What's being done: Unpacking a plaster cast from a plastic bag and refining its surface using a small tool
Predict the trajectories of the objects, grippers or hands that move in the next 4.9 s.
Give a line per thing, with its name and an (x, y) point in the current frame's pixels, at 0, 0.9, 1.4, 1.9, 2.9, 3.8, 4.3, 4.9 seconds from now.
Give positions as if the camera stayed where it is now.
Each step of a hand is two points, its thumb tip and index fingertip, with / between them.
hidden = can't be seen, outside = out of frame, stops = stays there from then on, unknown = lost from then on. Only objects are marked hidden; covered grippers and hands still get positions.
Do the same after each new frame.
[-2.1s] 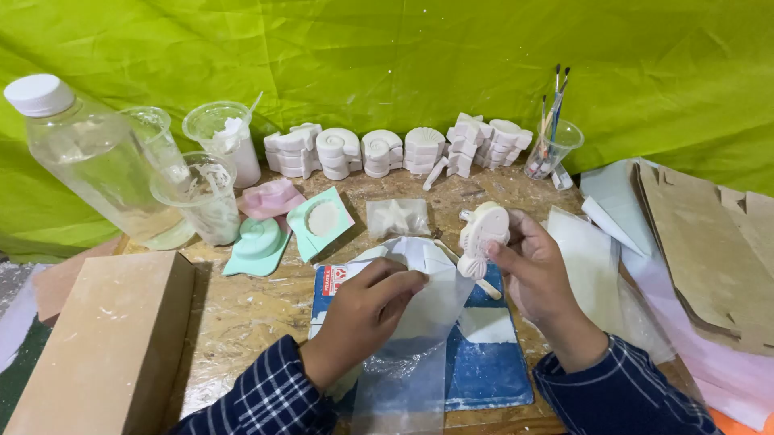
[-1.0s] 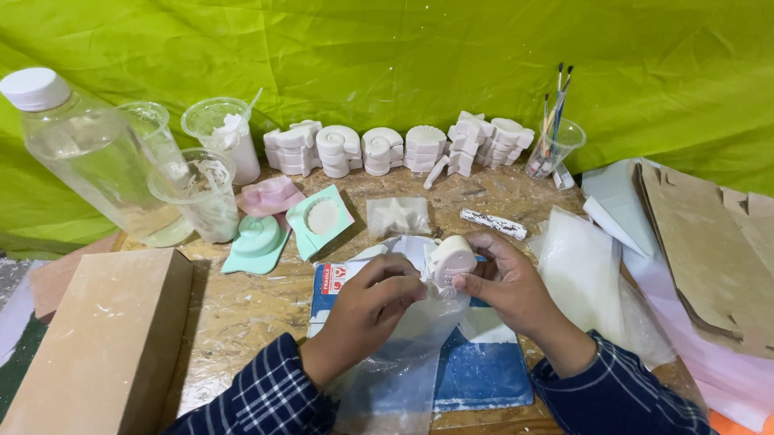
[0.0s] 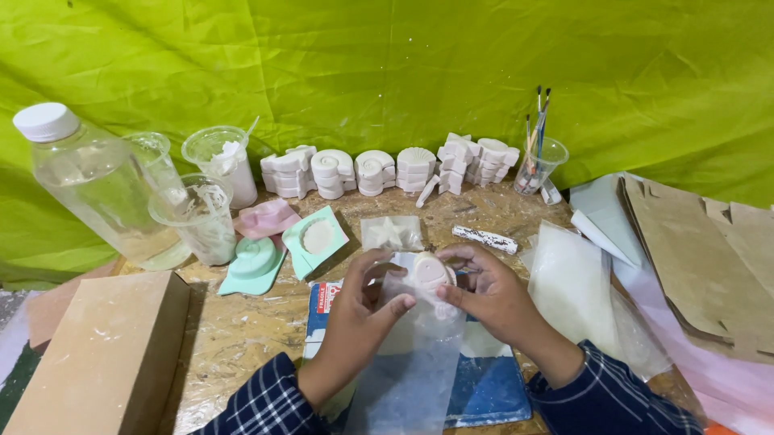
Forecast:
white fish-shaped plaster cast: (432, 279) (436, 288) (433, 318) (439, 330) (432, 309) (432, 338) (427, 297) (431, 304)
translucent plastic bag: (414, 350) (429, 351) (422, 358) (430, 363) (435, 345) (439, 365) (418, 344) (429, 350)
left hand: (412, 298)/(395, 256) (403, 284)/(410, 279) (406, 291)/(407, 298) (403, 292)/(403, 303) (415, 305)/(416, 289) (399, 282)/(402, 298) (417, 306)/(425, 295) (428, 321)/(432, 307)
right hand: (438, 291)/(437, 260) (438, 281)/(428, 264) (429, 311)/(413, 298) (435, 317)/(419, 309) (451, 272)/(443, 264) (431, 324)/(417, 316) (450, 266)/(444, 269) (426, 270)/(425, 269)

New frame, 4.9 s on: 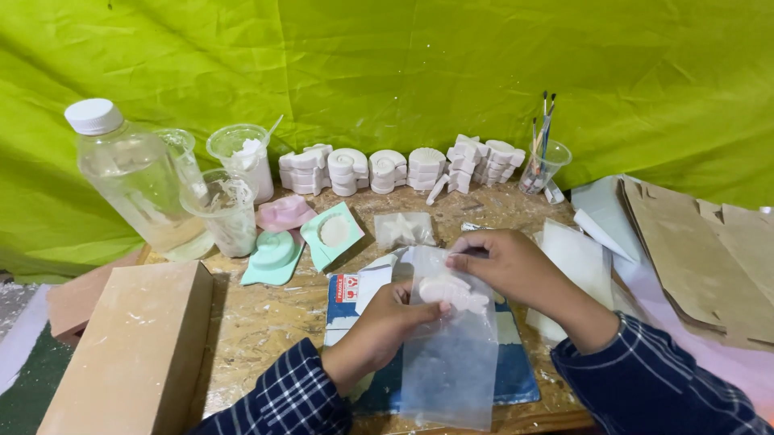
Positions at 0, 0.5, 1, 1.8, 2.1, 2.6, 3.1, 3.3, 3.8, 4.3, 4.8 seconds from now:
white fish-shaped plaster cast: (451, 294) (452, 292) (460, 295) (425, 263) (429, 269) (430, 291) (432, 302) (434, 326) (439, 283) (446, 292) (446, 293)
translucent plastic bag: (450, 336) (454, 319) (463, 289) (421, 257) (423, 256) (427, 276) (439, 302) (441, 317) (442, 271) (451, 274) (465, 273)
left hand: (450, 309)/(451, 297) (452, 309)/(458, 291) (455, 314)/(461, 304) (395, 248)/(405, 234) (392, 252)/(402, 256) (412, 270)/(400, 283) (416, 272)/(418, 274) (418, 278)/(419, 279) (442, 291)/(434, 273) (453, 304)/(437, 266) (448, 309)/(446, 270)
right hand: (447, 262)/(445, 261) (453, 236)/(451, 234) (473, 204)/(474, 209) (444, 283)/(455, 251) (448, 277)/(451, 249) (436, 297)/(435, 259) (444, 296)/(439, 283) (443, 316)/(439, 303) (467, 272)/(464, 249) (475, 273)/(470, 251) (451, 291)/(458, 245)

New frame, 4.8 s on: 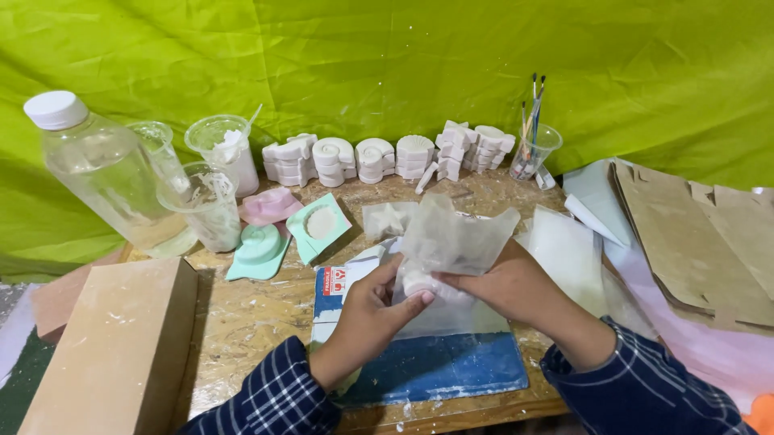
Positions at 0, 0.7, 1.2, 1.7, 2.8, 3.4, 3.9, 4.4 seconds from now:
white fish-shaped plaster cast: (429, 280) (410, 270) (408, 263) (415, 273) (420, 308) (427, 275) (432, 286) (442, 297)
translucent plastic bag: (447, 260) (399, 230) (383, 240) (389, 238) (416, 263) (449, 228) (458, 237) (461, 244)
left hand: (431, 297)/(429, 257) (383, 247)/(392, 240) (426, 282)/(394, 255) (395, 266)/(390, 253) (404, 272)/(397, 259) (433, 289)/(406, 243) (433, 301)/(423, 263) (443, 310)/(436, 265)
right hand: (433, 279)/(441, 231) (429, 308)/(450, 237) (433, 270)/(446, 231) (429, 282)/(437, 248) (425, 305)/(422, 285) (449, 275)/(452, 265) (479, 244)/(475, 253) (506, 214)/(505, 210)

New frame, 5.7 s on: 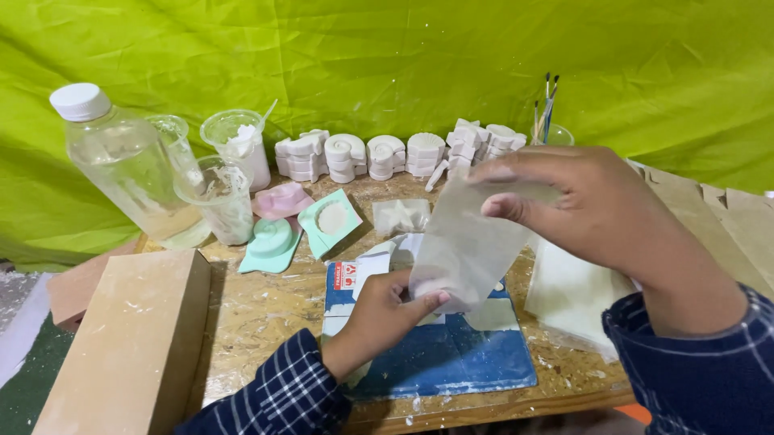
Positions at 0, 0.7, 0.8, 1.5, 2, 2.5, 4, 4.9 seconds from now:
white fish-shaped plaster cast: (438, 290) (430, 269) (432, 268) (434, 272) (432, 290) (431, 286) (426, 279) (421, 280)
translucent plastic bag: (472, 238) (443, 201) (444, 201) (429, 229) (447, 238) (434, 229) (428, 267) (424, 264)
left hand: (446, 297)/(445, 276) (431, 278)/(431, 255) (436, 274)/(430, 265) (409, 252)/(413, 246) (419, 260)/(425, 256) (401, 243)/(405, 242) (401, 252)/(404, 245) (384, 246)/(383, 241)
right hand: (483, 212)/(472, 182) (484, 239)/(510, 161) (451, 243)/(463, 243) (467, 236)/(467, 264) (509, 228)/(493, 245) (454, 247)/(488, 202) (472, 249)/(470, 252) (452, 254)/(443, 272)

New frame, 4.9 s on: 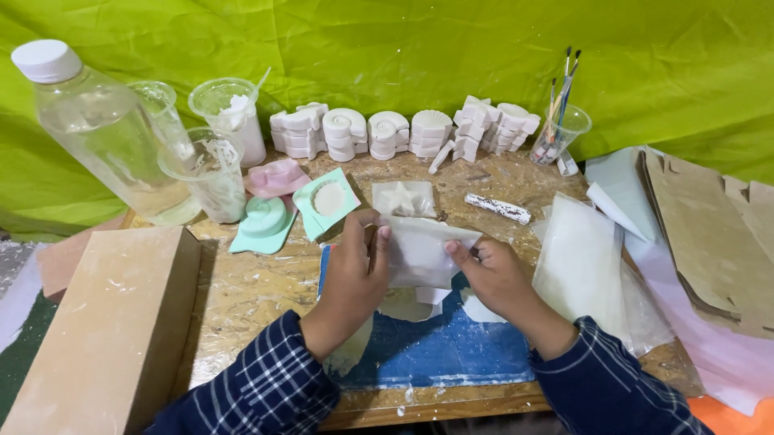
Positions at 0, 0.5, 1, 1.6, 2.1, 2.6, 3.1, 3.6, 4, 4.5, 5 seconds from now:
white fish-shaped plaster cast: (420, 268) (421, 272) (405, 274) (425, 262) (429, 227) (454, 183) stops
translucent plastic bag: (423, 251) (422, 253) (405, 268) (425, 260) (432, 228) (455, 183) stops
white tube with black speckles: (497, 208) (497, 208) (497, 208) (497, 208) (497, 208) (497, 208) (497, 208) (493, 201) (513, 220) stops
left hand: (381, 232)/(381, 226) (378, 236)/(356, 192) (373, 244)/(351, 194) (428, 292)/(426, 228) (406, 243)/(389, 209) (347, 213)/(353, 200) (352, 214)/(359, 200) (353, 214)/(359, 204) (350, 212)/(358, 202) (343, 208)/(351, 197) (347, 208)/(354, 196)
right hand: (453, 242)/(443, 260) (452, 239)/(454, 219) (411, 301)/(406, 263) (431, 292)/(428, 252) (448, 239)/(453, 223) (460, 173)/(491, 162) (454, 185)/(468, 181) (481, 215)/(489, 173) (495, 196)/(493, 162) (425, 139)/(435, 109) (413, 126)/(434, 96)

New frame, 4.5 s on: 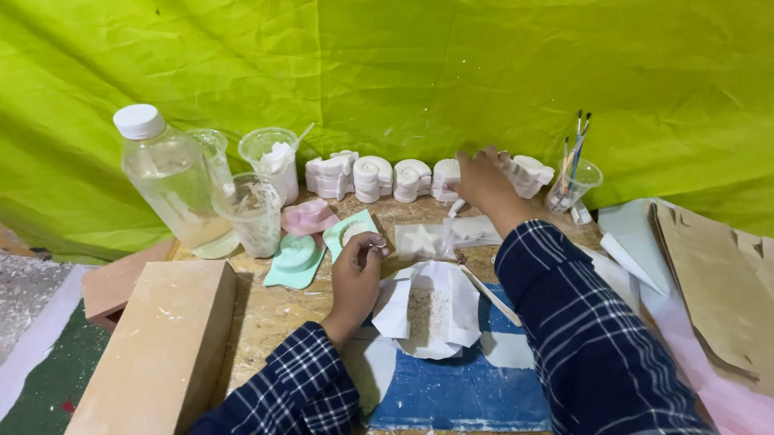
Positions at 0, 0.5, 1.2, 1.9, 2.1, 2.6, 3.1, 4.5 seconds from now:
white scallop shell plaster cast: (447, 169) (451, 161) (418, 269) (432, 272) (431, 280) (430, 280) (438, 278) (434, 275)
flat wooden stick tool: (492, 296) (492, 296) (499, 274) (506, 249) (513, 263) (511, 265) (484, 276) (456, 304)
left hand: (373, 249)/(381, 239) (378, 250)/(384, 238) (414, 271)/(422, 255) (440, 294)/(431, 254) (438, 298)/(430, 262) (439, 300)/(431, 264) (447, 312)/(426, 252) (445, 312)/(421, 245)
right hand: (449, 186)/(459, 159) (440, 175)/(459, 149) (471, 255)/(459, 241) (506, 256)/(513, 250) (505, 262)/(514, 256) (535, 288)/(518, 276) (498, 295)/(497, 272) (478, 324)/(468, 301)

